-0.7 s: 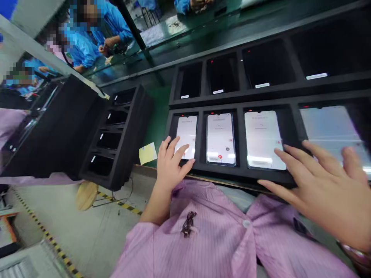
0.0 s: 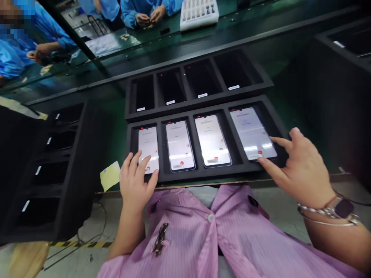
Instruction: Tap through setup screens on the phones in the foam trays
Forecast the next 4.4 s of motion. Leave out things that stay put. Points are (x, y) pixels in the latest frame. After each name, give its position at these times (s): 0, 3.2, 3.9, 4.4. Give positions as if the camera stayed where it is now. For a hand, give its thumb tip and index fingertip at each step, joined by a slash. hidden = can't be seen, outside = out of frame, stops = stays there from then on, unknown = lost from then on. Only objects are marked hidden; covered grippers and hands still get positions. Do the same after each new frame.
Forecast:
left hand: (155, 168)/(150, 157) (145, 138)/(141, 130) stops

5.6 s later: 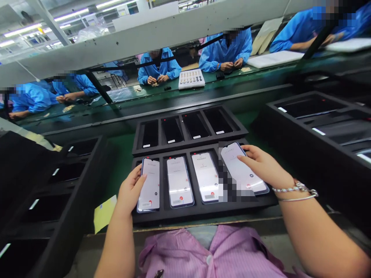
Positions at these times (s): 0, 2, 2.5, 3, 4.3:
left hand: (147, 172)/(143, 165) (143, 169)/(137, 160) (146, 171)/(141, 162) stops

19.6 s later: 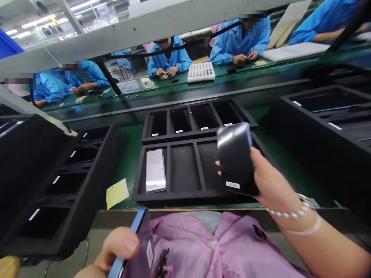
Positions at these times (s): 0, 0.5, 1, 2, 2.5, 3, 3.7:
smartphone with blue edges: hidden (152, 165) (186, 165) stops
smartphone with blue edges: (235, 158) (213, 163) stops
right hand: (241, 148)/(222, 155) (215, 159)/(211, 153) (222, 166)/(227, 146) (250, 193)/(258, 165) unknown

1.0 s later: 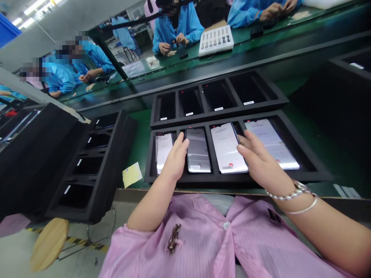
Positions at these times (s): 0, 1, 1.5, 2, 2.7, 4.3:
smartphone with blue edges: (164, 153) (164, 153) (164, 153) (164, 153) (164, 153) (156, 95)
smartphone with blue edges: (198, 150) (196, 150) (196, 150) (196, 150) (196, 150) (188, 88)
smartphone with blue edges: (228, 148) (227, 149) (227, 149) (227, 149) (227, 149) (220, 80)
smartphone with blue edges: (271, 144) (271, 144) (271, 144) (271, 144) (271, 144) (264, 69)
black foam four-slot tray: (216, 151) (216, 151) (216, 151) (216, 151) (216, 151) (208, 91)
left hand: (188, 140)/(186, 132) (167, 176)/(159, 166) (167, 176)/(164, 169) (181, 179)/(176, 167) (163, 177)/(153, 163) (139, 110)/(137, 107)
right hand: (240, 151)/(246, 128) (272, 180)/(287, 149) unknown

